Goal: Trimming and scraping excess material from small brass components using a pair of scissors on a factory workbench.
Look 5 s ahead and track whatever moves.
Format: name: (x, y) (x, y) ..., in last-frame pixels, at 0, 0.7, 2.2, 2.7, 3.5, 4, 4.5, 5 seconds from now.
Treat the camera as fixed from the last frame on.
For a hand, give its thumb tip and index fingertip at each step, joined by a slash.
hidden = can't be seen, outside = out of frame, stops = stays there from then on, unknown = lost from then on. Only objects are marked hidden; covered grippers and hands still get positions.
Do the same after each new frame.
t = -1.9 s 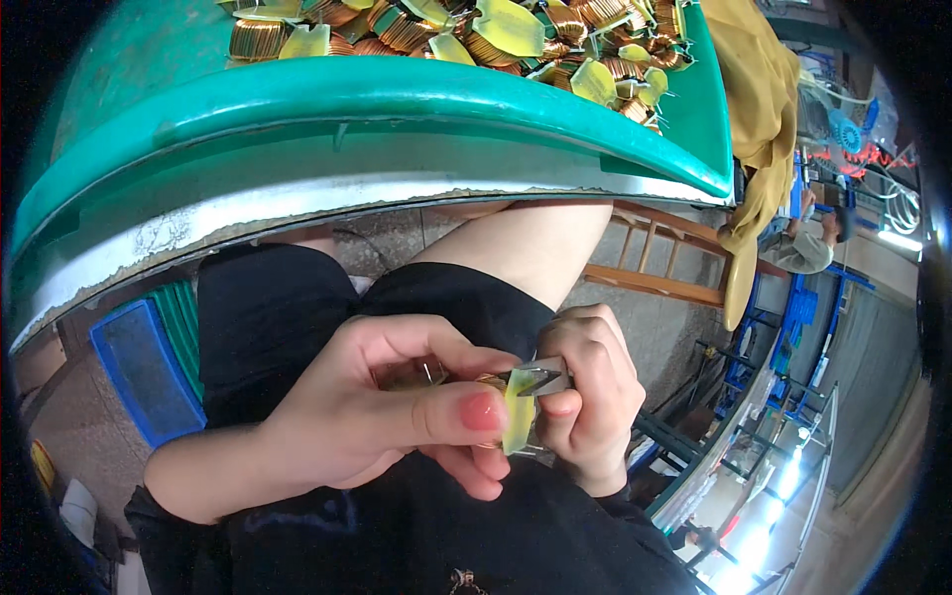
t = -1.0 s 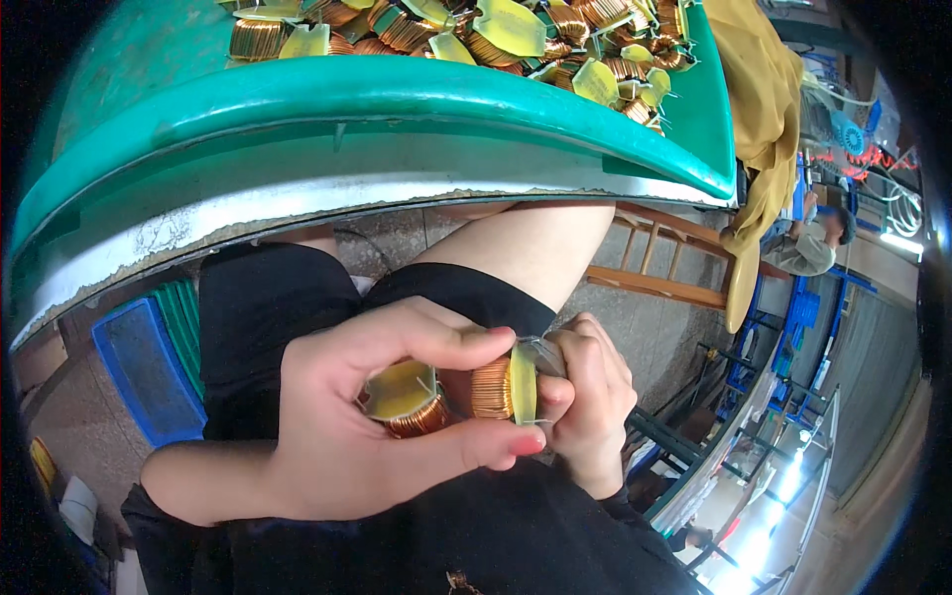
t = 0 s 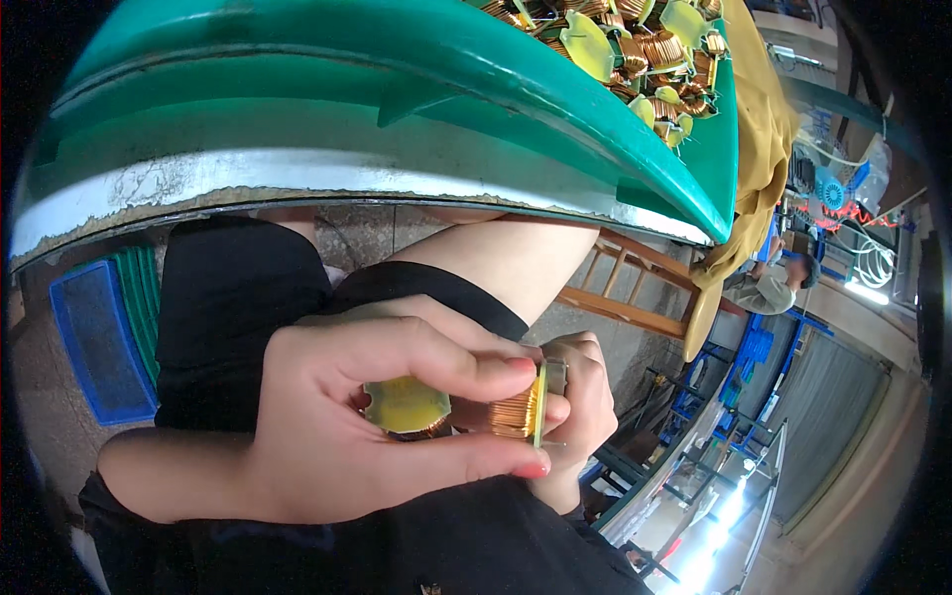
green-handled pliers: (555, 376) (557, 408) (574, 501) (635, 426) (591, 317) (536, 305) (488, 298) (459, 302)
copper coil with yellow base: (519, 406) (509, 370) (565, 463) (558, 463) hidden hidden hidden hidden
copper coil with yellow base: (406, 406) (403, 373) hidden (429, 478) hidden hidden hidden hidden
left hand: (498, 473)/(517, 386) (503, 455)/(497, 352) (533, 499)/(538, 458) (536, 502)/(544, 459) unknown
right hand: (517, 388)/(533, 350) (540, 419)/(527, 367) (540, 488)/(528, 405) (648, 469)/(569, 411) (603, 377)/(545, 345) (544, 382)/(505, 335) (505, 326)/(475, 282) (478, 334)/(461, 299)

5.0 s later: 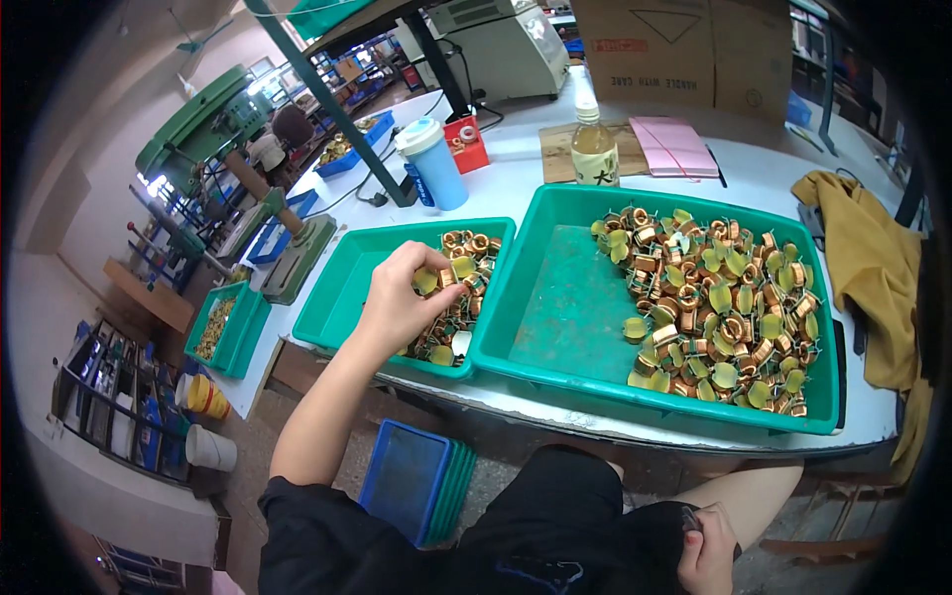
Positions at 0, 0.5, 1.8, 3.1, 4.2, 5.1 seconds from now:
green-handled pliers: (692, 521) (677, 521) (767, 567) (859, 397) stops
mustard yellow garment: (870, 275) (870, 275) (870, 275) (873, 289) hidden outside
left hand: (455, 283)/(439, 270) (442, 281)/(433, 270) (655, 562)/(662, 554) (632, 521)/(631, 517) (753, 587)/(781, 579) (721, 580)/(716, 591)
right hand: (689, 517)/(687, 503) (679, 532)/(678, 514) (777, 565)/(770, 538) unknown

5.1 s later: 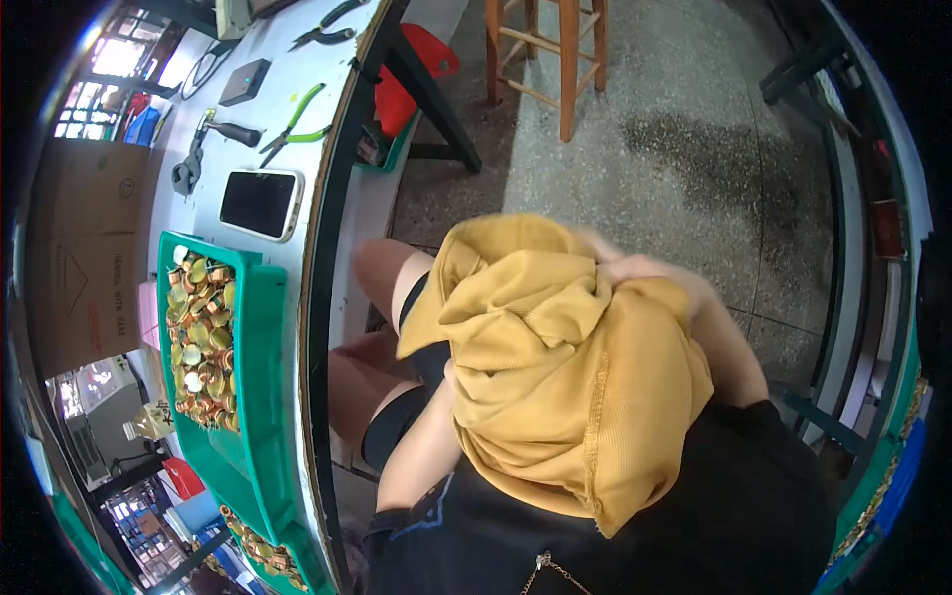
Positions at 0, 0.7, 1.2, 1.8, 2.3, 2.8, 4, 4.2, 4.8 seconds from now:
green-handled pliers: (293, 131) (293, 131) (293, 131) (293, 131) (293, 131) (284, 128) hidden hidden (506, 243)
mustard yellow garment: (565, 364) (408, 209) hidden hidden hidden hidden hidden hidden hidden
left hand: (509, 288)/(534, 281) (401, 300)/(422, 298) (350, 281)/(377, 280) (306, 318)/(318, 301) (409, 304)/(421, 300) (406, 392)/(416, 390) (412, 373)/(428, 374) (418, 358)/(433, 357) (422, 415)/(432, 414)
right hand: (595, 315)/(572, 303) (481, 154)/(463, 168) (470, 198)/(464, 201) (414, 234)/(412, 237) (489, 175)/(485, 183) (291, 122)/(276, 101) (587, 225)/(586, 262) (665, 309)/(652, 321) (509, 223)/(504, 236)

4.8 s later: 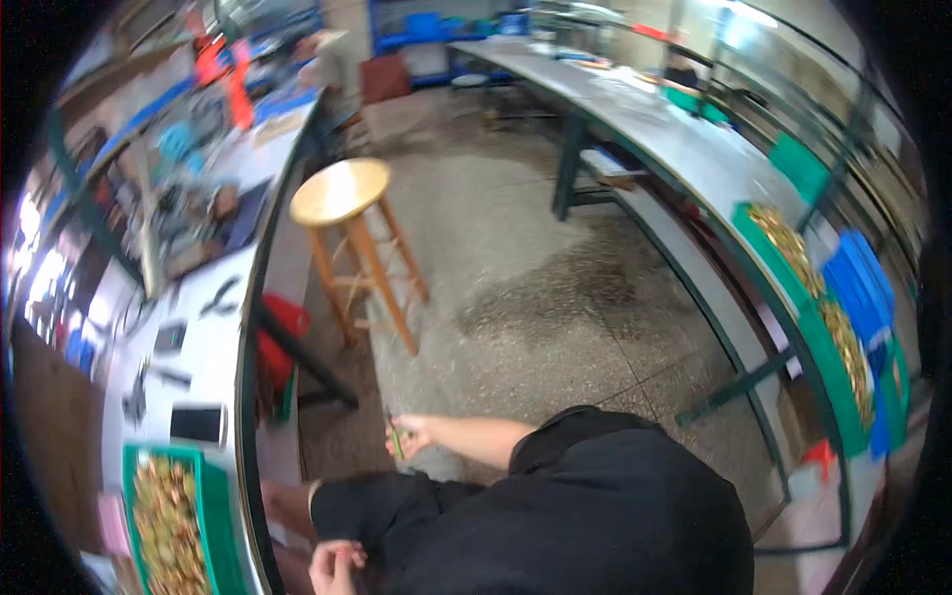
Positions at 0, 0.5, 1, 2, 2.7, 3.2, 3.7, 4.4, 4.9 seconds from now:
green-handled pliers: (396, 437) (401, 390) (298, 426) (301, 514) (335, 521) (342, 527) (343, 531) (340, 522) (339, 515)
copper coil with yellow base: hidden outside (217, 590) (298, 583) (298, 572) (301, 569) (311, 568) (307, 554) (298, 559)
left hand: (349, 547)/(358, 547) outside outside/(210, 592) (329, 587)/(287, 578) (328, 578)/(298, 583) (335, 578)/(300, 578) (350, 579)/(309, 583) (335, 562)/(308, 567) (302, 574)/(298, 554)
right hand: (393, 421)/(392, 432) (402, 385)/(385, 387) (296, 411)/(281, 419) (293, 508)/(304, 533) (331, 538)/(323, 524) (335, 544)/(327, 527) (336, 548)/(328, 531) (339, 533)/(331, 517) (333, 528)/(327, 516)

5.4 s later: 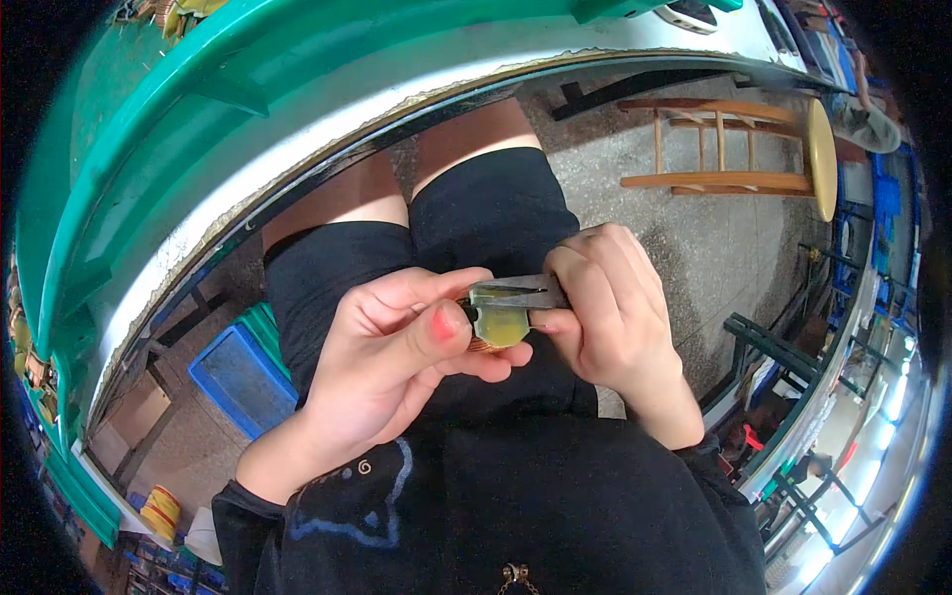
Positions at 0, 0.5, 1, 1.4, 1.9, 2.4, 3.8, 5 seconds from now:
green-handled pliers: (530, 292) (528, 275) (611, 235) (553, 300) (544, 310) (629, 275) (584, 294) (600, 286)
copper coil with yellow base: (497, 321) (491, 292) (490, 263) (499, 295) (501, 305) (502, 347) (525, 329) (528, 332)
left hand: (443, 310)/(494, 271) (506, 337)/(479, 259) (504, 327)/(477, 246) (505, 352)/(476, 275) (508, 362)/(486, 289) (491, 385)/(510, 278) (522, 362)/(538, 285) (530, 398)/(511, 304)
right hand: (514, 310)/(543, 264) (511, 297)/(542, 275) (550, 287)/(564, 265) (530, 315)/(554, 286) (522, 326)/(554, 291) (599, 306)/(603, 276) (558, 317)/(590, 285) (562, 306)/(591, 258)

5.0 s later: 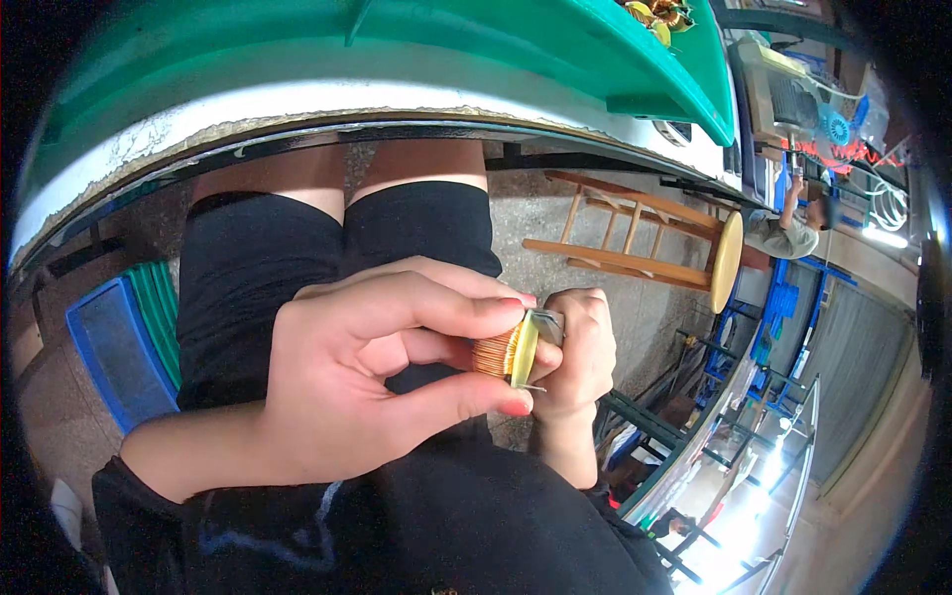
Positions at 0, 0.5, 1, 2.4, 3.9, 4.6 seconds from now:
green-handled pliers: (549, 324) (591, 320) (538, 314) (531, 373) (495, 333) hidden
copper coil with yellow base: (509, 348) (509, 343) (501, 340) (492, 340) (458, 309) (466, 258)
left hand: (486, 413)/(516, 318) (492, 403)/(512, 314) (491, 411)/(511, 318) (475, 407)/(489, 320) (455, 375)/(444, 291) (483, 303)/(450, 251)
right hand: (517, 334)/(540, 299) (541, 326)/(546, 293) (511, 328)/(534, 297) (505, 379)/(516, 341) (490, 357)/(488, 329) (503, 285)/(487, 268)

